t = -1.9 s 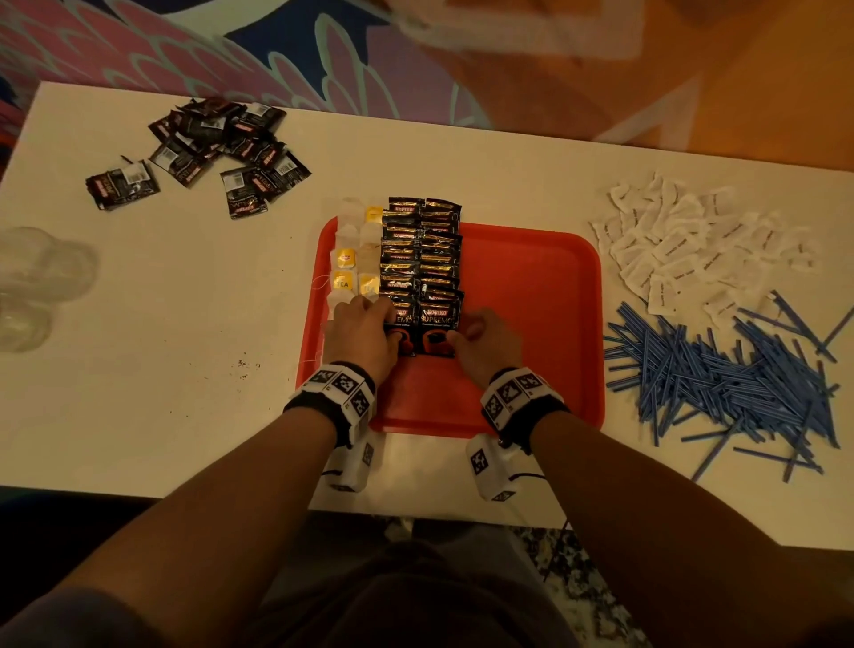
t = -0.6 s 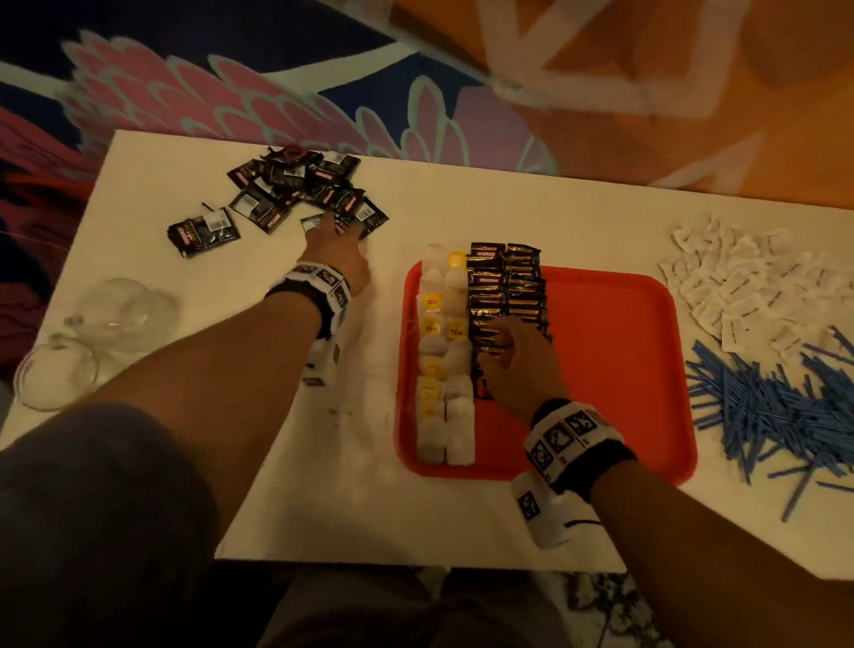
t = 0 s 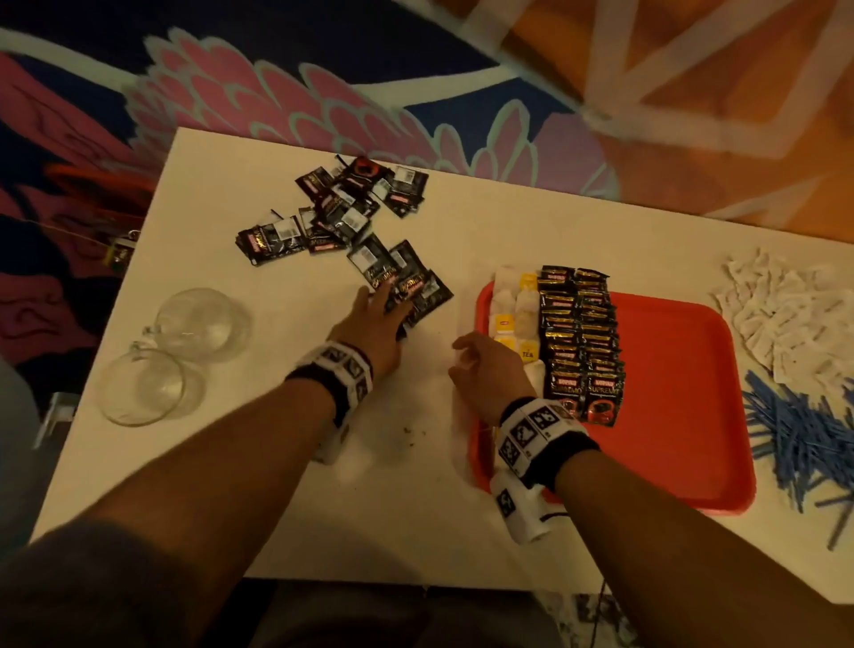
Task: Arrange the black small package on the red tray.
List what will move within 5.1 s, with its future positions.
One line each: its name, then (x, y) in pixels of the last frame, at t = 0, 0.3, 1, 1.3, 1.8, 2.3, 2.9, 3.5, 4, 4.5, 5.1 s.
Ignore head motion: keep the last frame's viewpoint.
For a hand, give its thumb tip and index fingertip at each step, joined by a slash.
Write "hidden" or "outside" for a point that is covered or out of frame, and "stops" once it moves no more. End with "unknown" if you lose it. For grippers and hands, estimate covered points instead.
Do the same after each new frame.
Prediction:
bunch of black sachets: (403, 281) (378, 323) (366, 332) (371, 330) (387, 321) (388, 335) (371, 321) (383, 344) (423, 365) (558, 433) (683, 504)
left hand: (401, 339)/(409, 299) (381, 389)/(384, 332) (370, 374)/(357, 316) (367, 372)/(377, 324) (356, 357)/(368, 325) (360, 364)/(346, 335) (369, 346)/(361, 335) (379, 349)/(351, 330) (431, 333)/(448, 340) (551, 384)/(552, 377) (641, 442)/(623, 427)
right hand: (452, 365)/(453, 344) (404, 349)/(409, 304) (372, 299)/(366, 249) (384, 304)/(375, 268) (420, 375)/(414, 325) (408, 368)/(417, 333) (384, 335)/(397, 303) (391, 347)/(392, 339) (406, 369)/(395, 353) (514, 423)/(534, 347) (647, 440)/(648, 433)

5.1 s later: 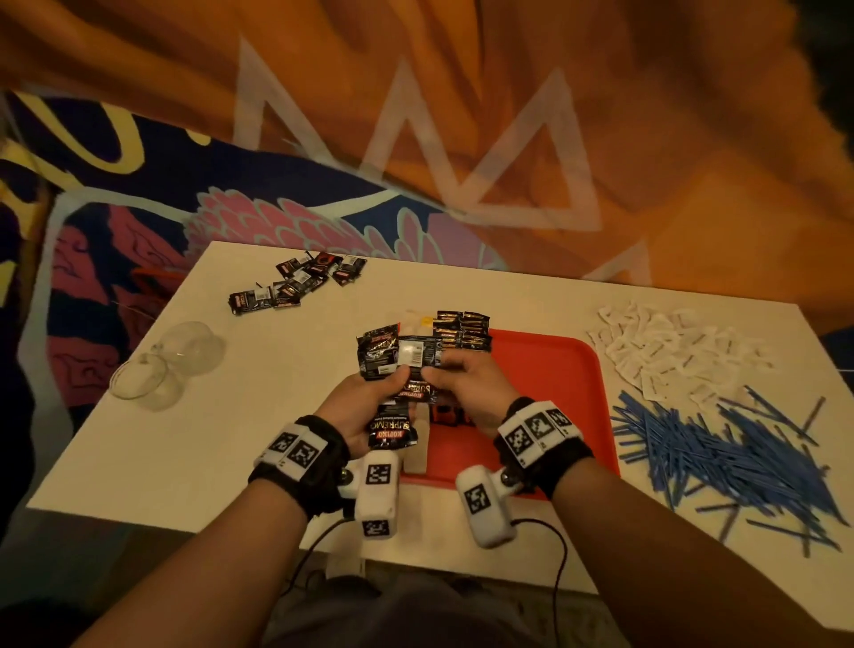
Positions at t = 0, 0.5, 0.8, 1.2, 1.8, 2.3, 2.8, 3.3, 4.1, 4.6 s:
bunch of black sachets: (395, 378) (401, 373) (412, 374) (406, 376) (414, 382) (400, 387) (382, 378) (361, 349) (355, 342) (354, 335)
left hand: (410, 370)/(416, 373) (421, 358)/(425, 353) (432, 347)/(439, 355) (428, 360)/(426, 359) (437, 366)/(437, 365) (410, 358)/(431, 363) (399, 348)/(412, 349) (378, 340)/(388, 345) (363, 319)/(383, 331) (368, 329)/(381, 329)
right hand: (421, 373)/(418, 367) (455, 378)/(429, 366) (423, 381)/(456, 350) (465, 371)/(463, 347) (433, 386)/(443, 380) (452, 388)/(436, 387) (406, 376)/(427, 349) (427, 358)/(419, 324) (398, 305)/(391, 297) (373, 320)/(391, 304)

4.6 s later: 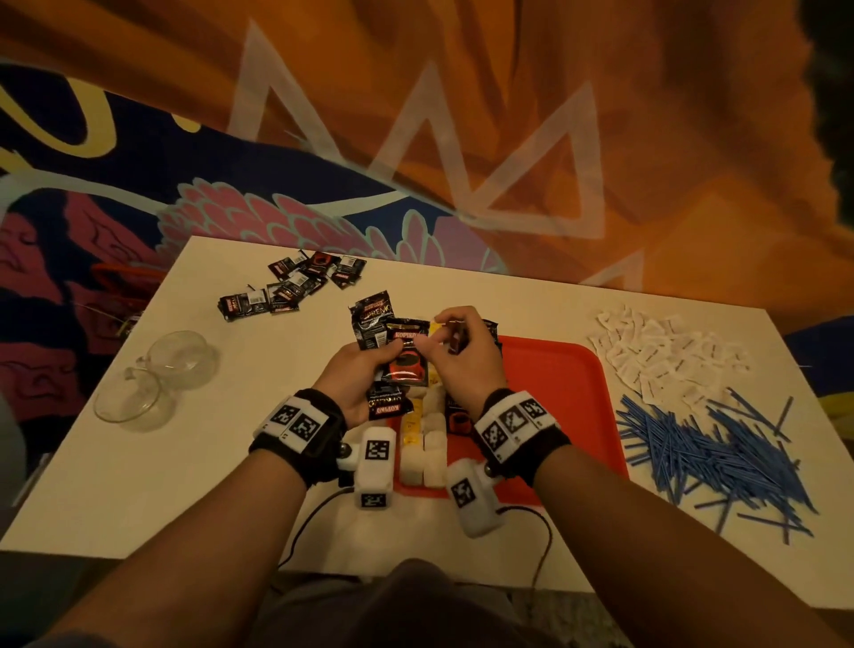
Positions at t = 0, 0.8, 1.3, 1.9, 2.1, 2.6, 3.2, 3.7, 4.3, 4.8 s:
bunch of black sachets: (390, 355) (395, 354) (374, 348) (396, 362) (414, 356) (405, 357) (449, 362) (420, 356) (432, 358) (430, 356)
left hand: (403, 348)/(414, 346) (405, 343)/(413, 336) (368, 336)/(383, 329) (393, 348)/(403, 339) (406, 347)/(416, 339) (400, 342)/(398, 344) (421, 361)/(424, 356) (422, 360)/(419, 355) (445, 342)/(454, 337) (439, 351)/(450, 339)
right hand: (413, 342)/(431, 323) (409, 357)/(418, 346) (428, 342)/(435, 339) (434, 344)/(421, 331) (402, 354)/(416, 344) (437, 347)/(439, 326) (442, 342)/(434, 322) (417, 369)/(415, 309) (407, 398)/(403, 338) (417, 371)/(439, 301)

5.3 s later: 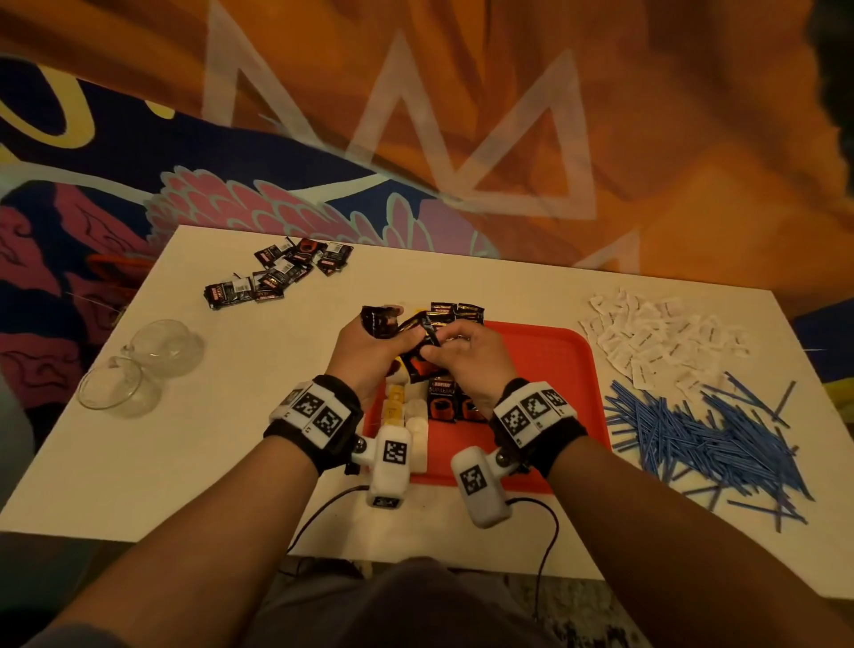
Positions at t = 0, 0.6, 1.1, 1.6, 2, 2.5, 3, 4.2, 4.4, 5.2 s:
bunch of black sachets: (390, 334) (399, 338) (406, 357) (374, 399) (363, 410) (387, 397) (404, 377) hidden hidden (421, 369)
black coffee sachet: (422, 347) (422, 363) (435, 388) (448, 416) (443, 409) (441, 401) hidden (446, 412) (446, 412) hidden
black coffee sachet: hidden hidden hidden hidden hidden hidden (423, 402) (475, 413) (475, 413) hidden
left hand: (420, 333)/(411, 312) (425, 337)/(432, 329) (427, 358)/(432, 346) (393, 377)/(396, 383) (368, 400)/(383, 393) (401, 395)/(395, 383) (428, 374)/(426, 364) (428, 431)/(447, 404) (429, 431)/(448, 406) (445, 367)/(440, 358)
right hand: (418, 355)/(431, 344) (430, 378)/(435, 365) (441, 401)/(441, 394) (456, 424)/(463, 420) (451, 416)/(460, 413) (430, 396)/(434, 403) (431, 415)/(434, 407) (482, 420)/(493, 412) (483, 414)/(492, 403) (435, 390)/(442, 391)

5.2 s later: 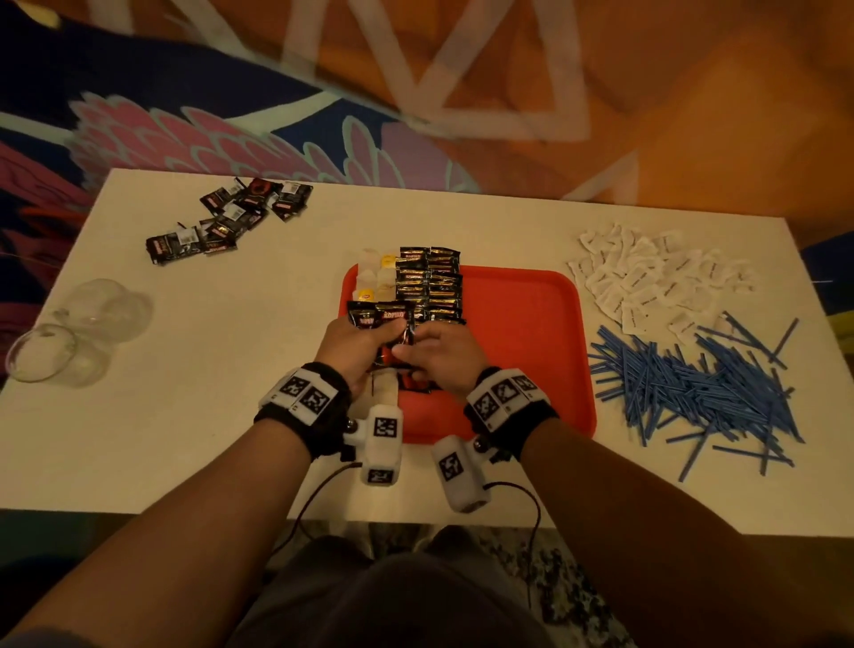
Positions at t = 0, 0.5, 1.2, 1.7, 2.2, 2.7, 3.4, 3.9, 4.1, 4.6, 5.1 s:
bunch of black sachets: (378, 325) (343, 328) (324, 384) (306, 395) (351, 369) (354, 315) (348, 324) (343, 365) (337, 369) (341, 372) (419, 368)
black coffee sachet: (398, 342) (377, 361) (422, 388) (412, 380) (414, 383) (414, 383) (414, 383) (414, 383) (414, 383) (414, 383) hidden
black coffee sachet: hidden hidden hidden hidden hidden (383, 347) (405, 355) (453, 379) stops
left hand: (403, 322)/(400, 311) (377, 328)/(375, 321) (342, 368)/(348, 370) (320, 381)/(327, 382) (370, 354)/(365, 350) (390, 311)/(389, 310) (373, 303)/(377, 317) (361, 344)/(365, 348) (355, 350)/(359, 353) (332, 330)/(365, 347) (411, 343)/(412, 343)
right hand: (393, 348)/(401, 348) (384, 373)/(389, 361) (431, 399)/(439, 394) (419, 387)/(429, 386) (399, 361)/(410, 373) (394, 361)/(400, 356) (426, 373)/(425, 372) (463, 398)/(469, 395) (458, 395)/(465, 391) (462, 388)/(469, 384) (417, 381)/(437, 389)

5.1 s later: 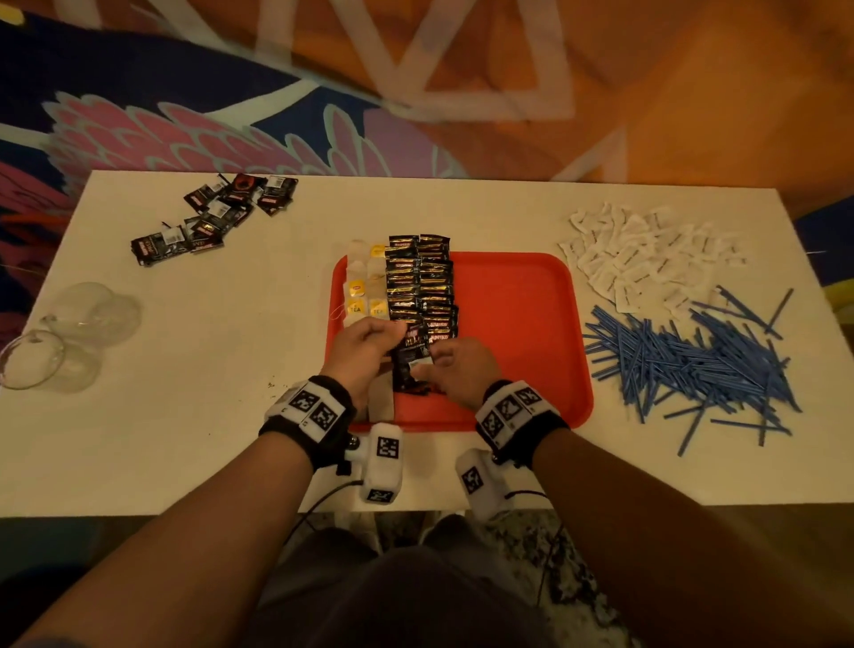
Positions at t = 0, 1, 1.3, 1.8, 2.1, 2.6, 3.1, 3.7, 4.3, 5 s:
bunch of black sachets: (411, 355) (416, 386) (416, 386) (416, 385) (413, 385) hidden hidden hidden hidden hidden
bunch of black sachets: (191, 233) (191, 233) (191, 233) (191, 233) (191, 233) (191, 233) (197, 233) (230, 297) (243, 299) (240, 308)
left hand: (403, 331)/(404, 331) (402, 371)/(404, 363) (399, 368)/(403, 358) (396, 368)/(402, 349) (377, 353)/(377, 340) (249, 278)/(234, 261) (218, 246)/(222, 216) (229, 307)/(222, 275) (236, 325)/(239, 309) (231, 322)/(229, 305)
right hand: (411, 369)/(431, 376) (458, 364)/(467, 359) (458, 361)/(460, 349) (460, 347)/(465, 333) (455, 339)/(457, 330) (341, 311)/(335, 306) (297, 305)/(300, 296) (270, 307)/(293, 280) (241, 320)/(264, 294) (237, 316)/(247, 308)

